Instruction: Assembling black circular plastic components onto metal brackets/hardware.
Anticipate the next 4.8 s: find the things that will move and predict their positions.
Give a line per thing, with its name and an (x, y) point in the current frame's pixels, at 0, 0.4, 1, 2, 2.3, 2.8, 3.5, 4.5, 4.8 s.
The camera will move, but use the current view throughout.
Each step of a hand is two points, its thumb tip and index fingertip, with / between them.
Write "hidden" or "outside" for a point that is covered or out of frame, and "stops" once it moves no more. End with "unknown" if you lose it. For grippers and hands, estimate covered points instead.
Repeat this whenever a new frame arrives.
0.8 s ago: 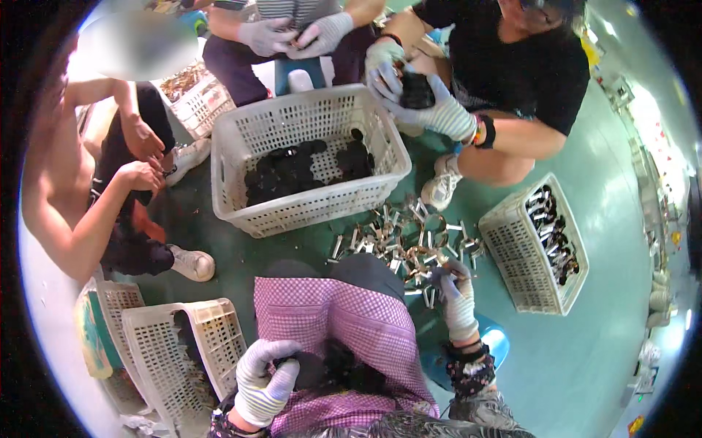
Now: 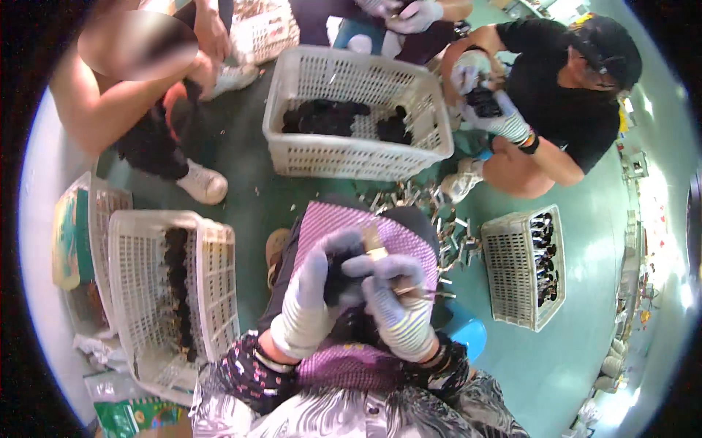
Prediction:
black round plastic disc: (341, 278) (310, 265) (322, 263) (335, 288) (323, 267) (340, 269) (336, 297) hidden hidden
metal ring bracket: (393, 268) (370, 324) (354, 319) (348, 300) (341, 293) (350, 289) (306, 266) hidden hidden
left hand: (308, 251)/(349, 240) (267, 226)/(323, 213) (279, 224)/(340, 227) (312, 258)/(355, 279) (290, 237)/(338, 232) (326, 259)/(353, 249) (297, 271)/(297, 246) (227, 363)/(226, 357) (203, 365)/(200, 354)
right hand: (367, 289)/(377, 273) (404, 374)/(359, 325) (390, 336)/(350, 335) (353, 290)/(345, 335) (357, 281)/(334, 318) (360, 274)/(342, 318) (333, 312)/(324, 257) (338, 262)/(330, 224) (371, 231)/(362, 196)

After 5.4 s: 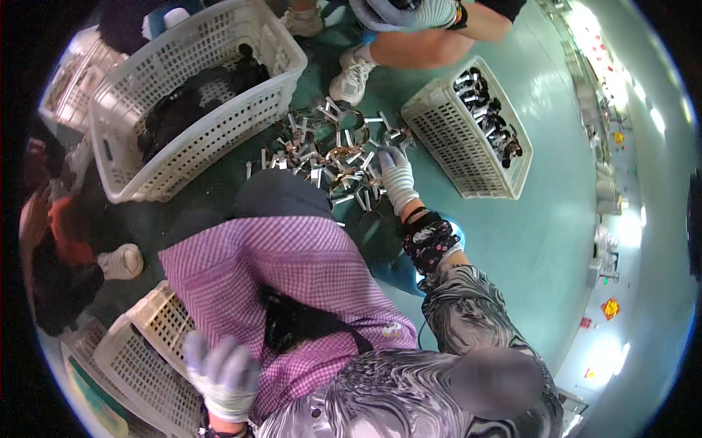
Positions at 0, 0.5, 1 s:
left hand: (245, 364)/(236, 351) (277, 352)/(274, 337) (253, 356)/(244, 349)
right hand: (377, 154)/(375, 151) (365, 225)/(364, 218) (356, 223)/(356, 218)

